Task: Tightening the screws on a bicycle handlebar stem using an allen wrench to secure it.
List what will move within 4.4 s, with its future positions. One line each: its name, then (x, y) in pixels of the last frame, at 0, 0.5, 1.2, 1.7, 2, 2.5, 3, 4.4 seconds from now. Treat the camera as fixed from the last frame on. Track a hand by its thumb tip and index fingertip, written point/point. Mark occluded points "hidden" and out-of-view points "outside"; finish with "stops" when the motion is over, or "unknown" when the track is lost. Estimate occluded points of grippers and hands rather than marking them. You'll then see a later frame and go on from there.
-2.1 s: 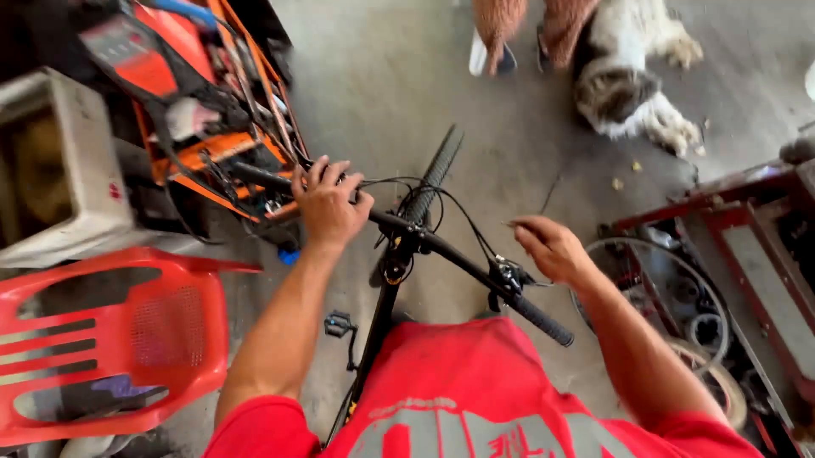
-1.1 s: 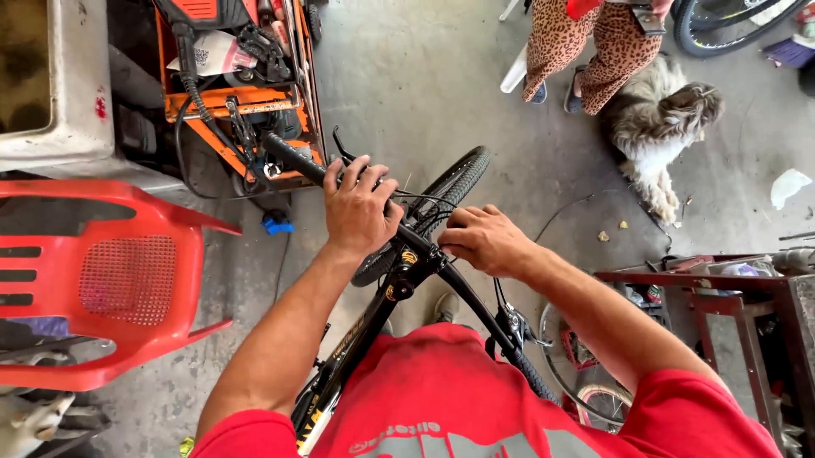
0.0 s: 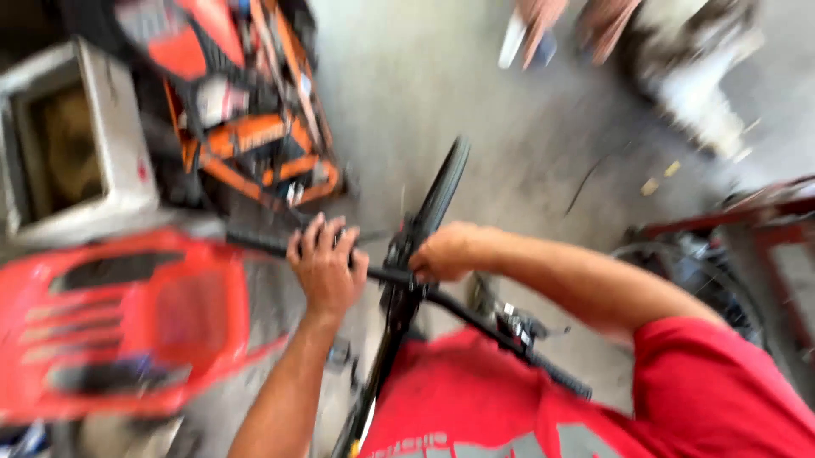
black mountain bicycle: (405, 288) (380, 297) (391, 277) (398, 276) (402, 278) (415, 282) (424, 286) (423, 281)
red folding allen wrench set: (422, 276) (423, 264) (407, 259) (409, 253) (411, 249) (424, 249) (443, 253) (461, 238)
left hand: (353, 254)/(357, 233) (343, 244)/(345, 231) (343, 235)/(345, 221) (350, 235)/(350, 219) (345, 242)/(347, 222) (354, 246)/(359, 227) (358, 252)/(366, 232) (359, 248)/(367, 230)
right hand: (418, 279)/(420, 275) (414, 267)/(420, 266) (409, 275)/(411, 252) (426, 256)/(433, 237) (415, 252)/(413, 245) (430, 242)/(424, 243) (454, 255)/(452, 254) (447, 253)/(453, 254)

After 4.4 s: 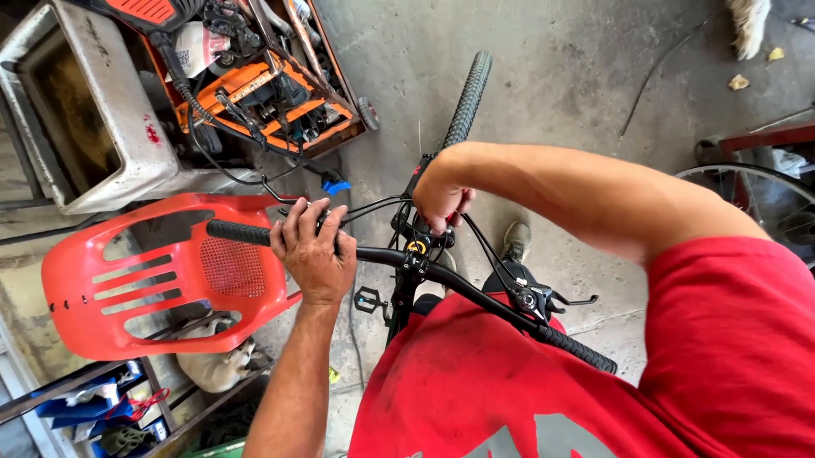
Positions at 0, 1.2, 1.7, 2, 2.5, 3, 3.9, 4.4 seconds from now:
black mountain bicycle: (413, 263) (414, 289) (414, 291) (420, 288) (418, 296) (420, 266) (419, 272) (423, 282)
red folding allen wrench set: (456, 210) (399, 234) (389, 246) (390, 247) (413, 250) (446, 240) (465, 224) (475, 216)
left hand: (339, 233)/(345, 213) (389, 235)/(392, 224) (375, 257)/(369, 244) (377, 248)/(376, 242) (411, 272)/(406, 253) (406, 237)/(397, 241) (400, 247)/(392, 250) (410, 248)/(401, 260)
right hand: (440, 229)/(448, 228) (391, 207)/(372, 209) (381, 219)/(366, 228) (384, 222)/(368, 235) (406, 242)/(409, 250) (454, 244)/(453, 239) (429, 238)/(425, 232) (454, 252)/(474, 242)

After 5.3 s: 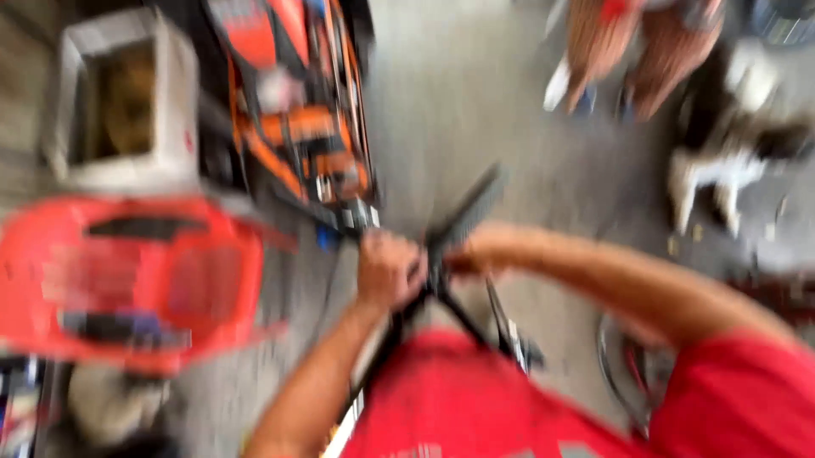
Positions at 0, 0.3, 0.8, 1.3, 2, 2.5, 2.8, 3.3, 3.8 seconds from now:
black mountain bicycle: (430, 275) (426, 291) (427, 294) (426, 295) (432, 296) (434, 290) (438, 293) stops
red folding allen wrench set: (467, 254) (459, 247) (451, 283) (449, 281) (450, 277) (454, 279) (454, 269) hidden hidden
left hand: (424, 255)/(412, 263) (419, 257)/(409, 265) (421, 258)/(412, 266) (422, 259)/(413, 267) (427, 263)/(417, 271) (429, 263)/(418, 270) (431, 265)/(422, 270) (436, 269)/(429, 272) (433, 272)/(423, 274)
right hand: (447, 265)/(459, 271) (457, 261)/(448, 246) (456, 298)/(447, 288) (453, 301)/(443, 290) (463, 283)/(464, 276) (460, 301)/(448, 284) (450, 263)/(458, 264) (445, 279)/(447, 279) (440, 280)/(438, 281)

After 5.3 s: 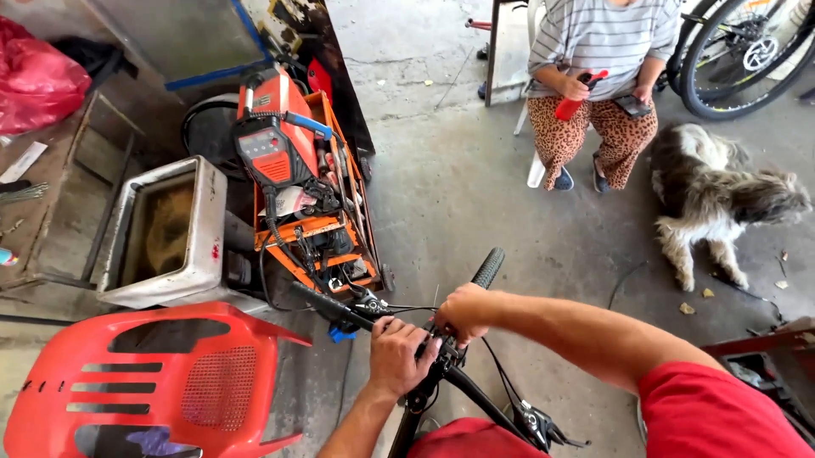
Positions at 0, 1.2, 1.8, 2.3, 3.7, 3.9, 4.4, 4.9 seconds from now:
black mountain bicycle: (442, 364) (427, 364) (425, 364) (431, 367) (446, 369) (448, 370) stops
red folding allen wrench set: (447, 336) (425, 308) (495, 378) (525, 409) (461, 361) (460, 357) (463, 354) (469, 348)
left hand: (438, 339)/(425, 344) (407, 359)/(420, 346) (405, 350)/(407, 353) (411, 352)/(413, 356) (416, 383)/(416, 377) (409, 404)/(408, 397) (403, 416)/(399, 411) (403, 431)/(401, 425)
right hand: (463, 349)/(452, 334) (439, 318)/(431, 313) (476, 389)/(483, 369) (508, 441)/(522, 405) (466, 366)/(470, 367) (466, 364)/(472, 367) (460, 363)/(461, 357) (476, 345)/(468, 341)

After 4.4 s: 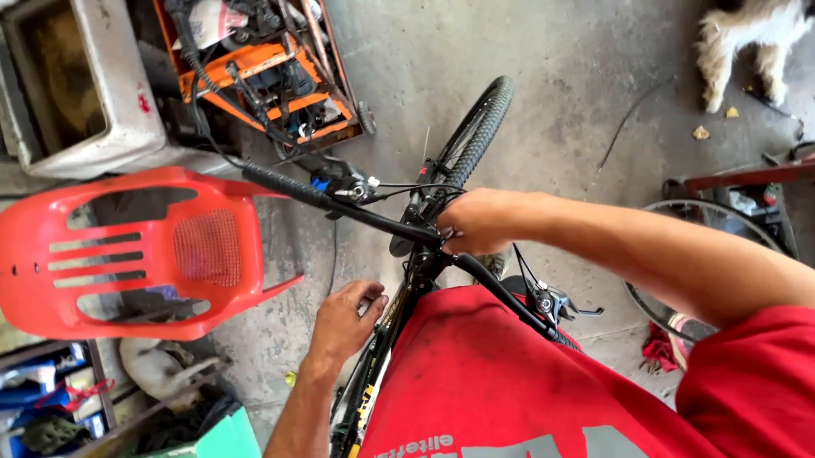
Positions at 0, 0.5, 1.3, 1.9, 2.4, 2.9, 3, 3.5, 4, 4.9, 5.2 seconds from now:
red folding allen wrench set: (450, 237) (456, 228) (480, 239) (476, 233) (465, 238) (471, 237) (455, 236) (473, 197) (531, 288) (517, 283) (524, 284)
left hand: (385, 299)/(381, 291) (387, 311)/(385, 303) (383, 310)/(381, 308) (387, 313)/(385, 306) (382, 320)/(381, 314) (376, 318)/(374, 311) (376, 316)/(374, 310) (413, 261)/(412, 255) (391, 207)/(415, 217) (439, 254)/(425, 231) (431, 238)/(433, 235)
right hand: (445, 249)/(447, 238) (466, 225)/(456, 220) (482, 246)/(464, 239) (485, 250)/(476, 248) (455, 229)/(457, 234) (483, 245)/(457, 229) (466, 227)/(458, 229) (469, 199)/(470, 188) (504, 306)/(524, 269) (502, 314)/(503, 287) (511, 313)/(505, 304)

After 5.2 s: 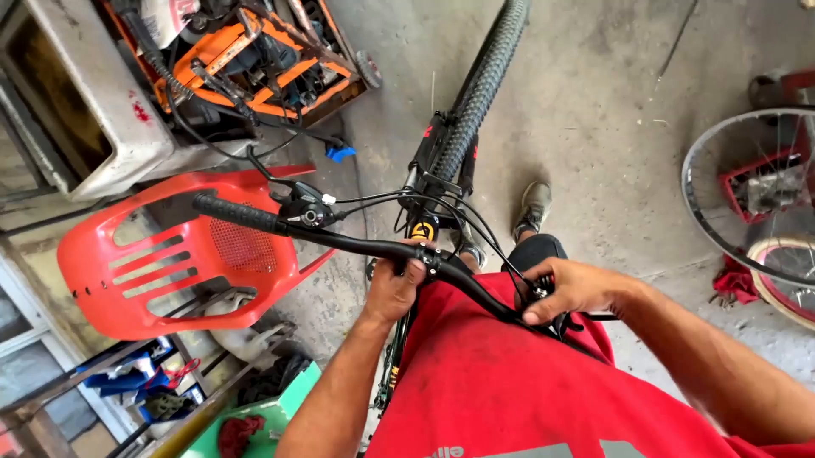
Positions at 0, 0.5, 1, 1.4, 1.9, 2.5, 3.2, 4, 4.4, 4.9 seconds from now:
black mountain bicycle: (423, 256) (426, 265) (424, 261) (431, 242) (430, 237) (426, 260) (436, 259) (450, 247) (441, 254) (438, 255)
red folding allen wrench set: (540, 288) (541, 293) (541, 287) (569, 283) (659, 301) (577, 309) (590, 274) (588, 263) (576, 270) (573, 272)
left hand: (423, 256)/(430, 243) (397, 252)/(424, 248) (420, 260)/(424, 270) (418, 248)/(421, 244) (324, 245)/(304, 160) (318, 255)/(308, 192) (333, 280)/(317, 221) (484, 268)/(476, 269) (462, 275)/(459, 281) (460, 279)/(455, 285)
right hand: (524, 325)/(519, 310) (544, 335)/(528, 315) (526, 331)/(520, 307) (544, 314)/(551, 275) (606, 321)/(637, 272) (548, 342)/(570, 301) (568, 317)/(579, 257) (578, 306)/(589, 253) (561, 309)/(574, 253) (562, 318)/(569, 263)

